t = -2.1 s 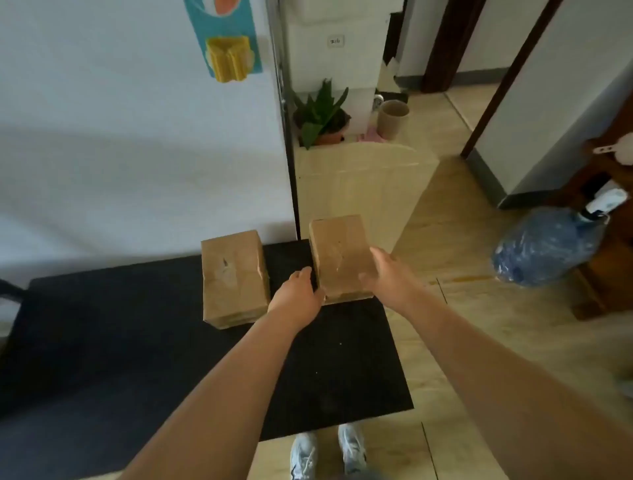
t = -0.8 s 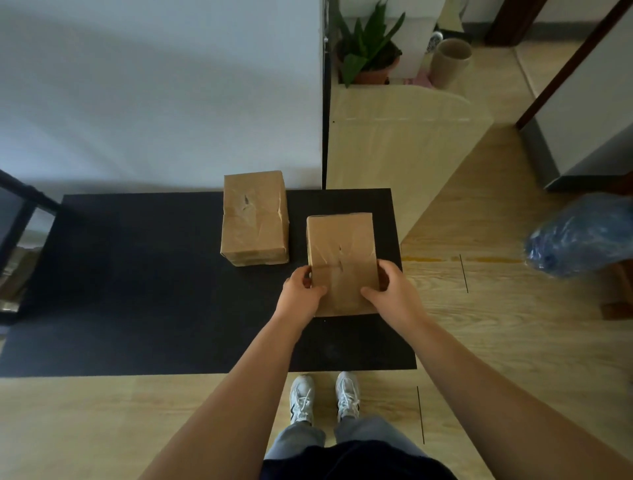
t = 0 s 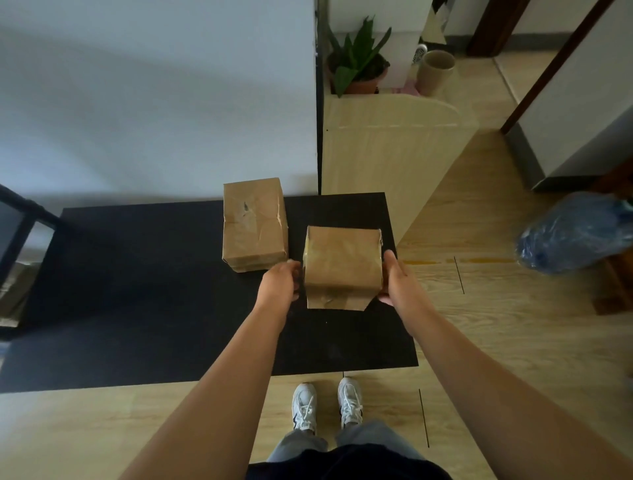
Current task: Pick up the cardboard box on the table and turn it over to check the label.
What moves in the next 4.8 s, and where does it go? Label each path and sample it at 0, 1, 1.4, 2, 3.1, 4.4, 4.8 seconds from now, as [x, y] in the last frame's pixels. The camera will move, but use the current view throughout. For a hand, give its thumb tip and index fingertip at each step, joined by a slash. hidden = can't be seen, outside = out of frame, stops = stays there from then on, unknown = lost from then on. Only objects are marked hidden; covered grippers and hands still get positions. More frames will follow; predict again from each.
cardboard box with shipping label: [342, 267] [341, 251] [341, 264] [348, 268] [358, 277] [346, 277] [344, 252]
left hand: [295, 266]/[305, 267] [319, 273]/[309, 249] [322, 290]/[306, 276] [308, 277]/[310, 253] [320, 279]/[298, 269] [317, 282]/[310, 273] [315, 267]/[303, 246]
right hand: [385, 252]/[375, 262] [367, 272]/[368, 255] [373, 289]/[374, 274] [376, 264]/[381, 232] [370, 273]/[377, 242] [361, 282]/[370, 271] [366, 265]/[372, 241]

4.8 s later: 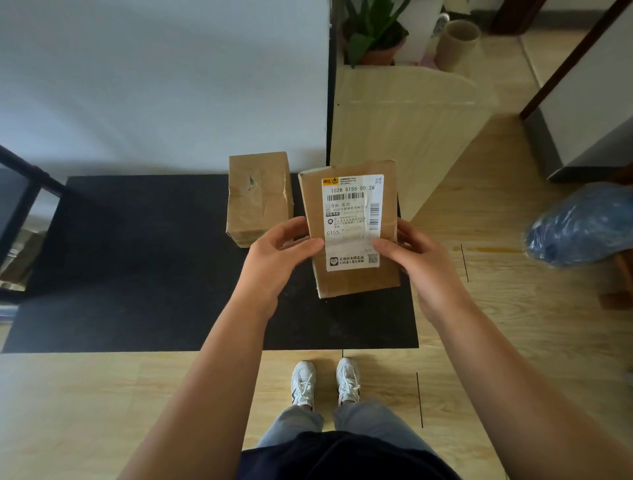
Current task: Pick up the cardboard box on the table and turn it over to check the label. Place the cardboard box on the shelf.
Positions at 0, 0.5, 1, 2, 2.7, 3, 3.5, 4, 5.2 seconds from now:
cardboard box with shipping label: [351, 229] [353, 216] [341, 218] [354, 207] [274, 235] [169, 271] outside outside outside
left hand: [321, 242]/[309, 221] [327, 226]/[306, 208] [302, 225]/[297, 220] [304, 242]/[293, 200] [216, 299]/[199, 263] [56, 366]/[64, 344] outside outside outside
right hand: [373, 242]/[380, 218] [378, 226]/[378, 213] [384, 215]/[372, 219] [409, 230]/[388, 201] [298, 243]/[285, 240] [125, 309]/[126, 298] outside outside outside

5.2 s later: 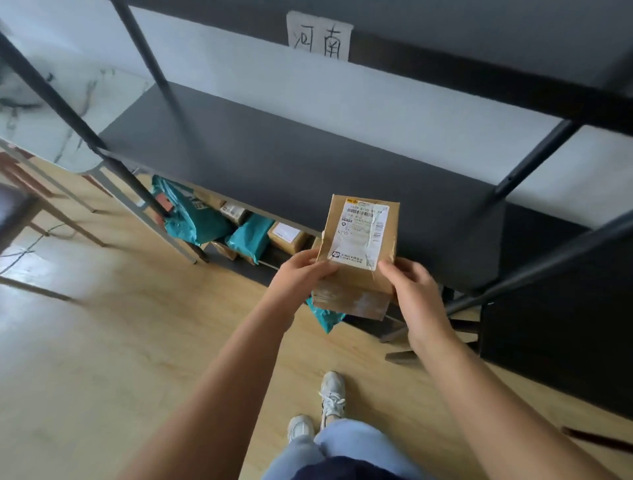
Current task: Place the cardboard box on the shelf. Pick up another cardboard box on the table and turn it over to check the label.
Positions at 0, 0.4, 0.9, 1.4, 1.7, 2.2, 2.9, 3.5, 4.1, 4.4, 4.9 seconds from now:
cardboard box with shipping label: [357, 256] [362, 205] [370, 190] [374, 178] [365, 174] stops
left hand: [339, 264]/[332, 253] [341, 205]/[331, 202] [324, 202]/[326, 184] [325, 211]/[331, 184] [335, 259]/[339, 230] [455, 344]/[465, 328] outside outside outside outside outside
right hand: [382, 257]/[386, 255] [382, 204]/[387, 206] [364, 208]/[387, 198] [372, 209]/[401, 195] [380, 244]/[395, 237] [485, 360]/[501, 353] outside outside outside outside outside

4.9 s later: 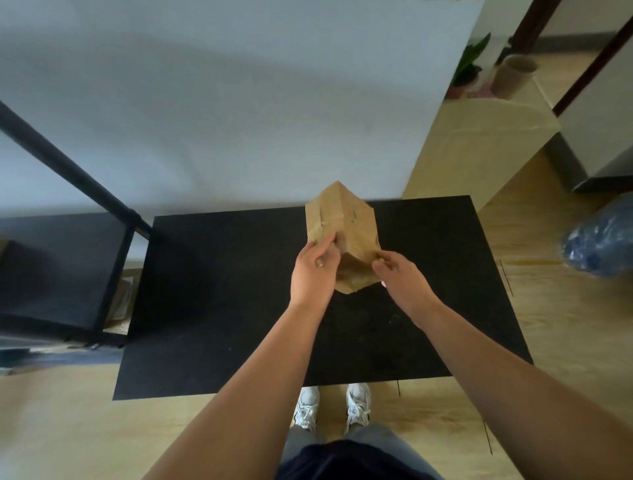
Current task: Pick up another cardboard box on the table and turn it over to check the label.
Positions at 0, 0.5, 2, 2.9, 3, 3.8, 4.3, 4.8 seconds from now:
cardboard box with shipping label: [342, 237] [331, 260] [337, 278] [341, 271] [338, 265] [326, 234] [325, 236] [315, 244]
left hand: [335, 245]/[335, 230] [316, 285]/[317, 272] [322, 294]/[295, 273] [314, 279]/[303, 274] [310, 271]/[298, 268] [293, 258]/[278, 237] [283, 249]/[277, 239] [263, 258]/[261, 248]
right hand: [374, 261]/[377, 251] [357, 283]/[358, 280] [370, 290]/[362, 287] [359, 286]/[369, 271] [356, 282]/[368, 264] [352, 267]/[357, 229] [344, 265]/[350, 239] [323, 279]/[333, 251]

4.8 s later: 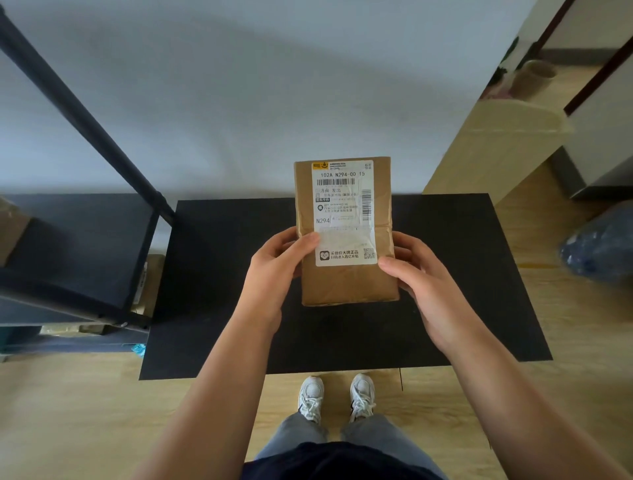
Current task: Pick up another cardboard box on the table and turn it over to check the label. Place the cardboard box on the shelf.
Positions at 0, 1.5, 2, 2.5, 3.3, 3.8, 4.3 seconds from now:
cardboard box with shipping label: [346, 232] [122, 444] outside outside outside outside hidden
left hand: [317, 236]/[308, 228] outside/[85, 451] outside outside outside outside unknown
right hand: [376, 259]/[381, 233] [153, 456]/[171, 408] outside outside outside outside unknown

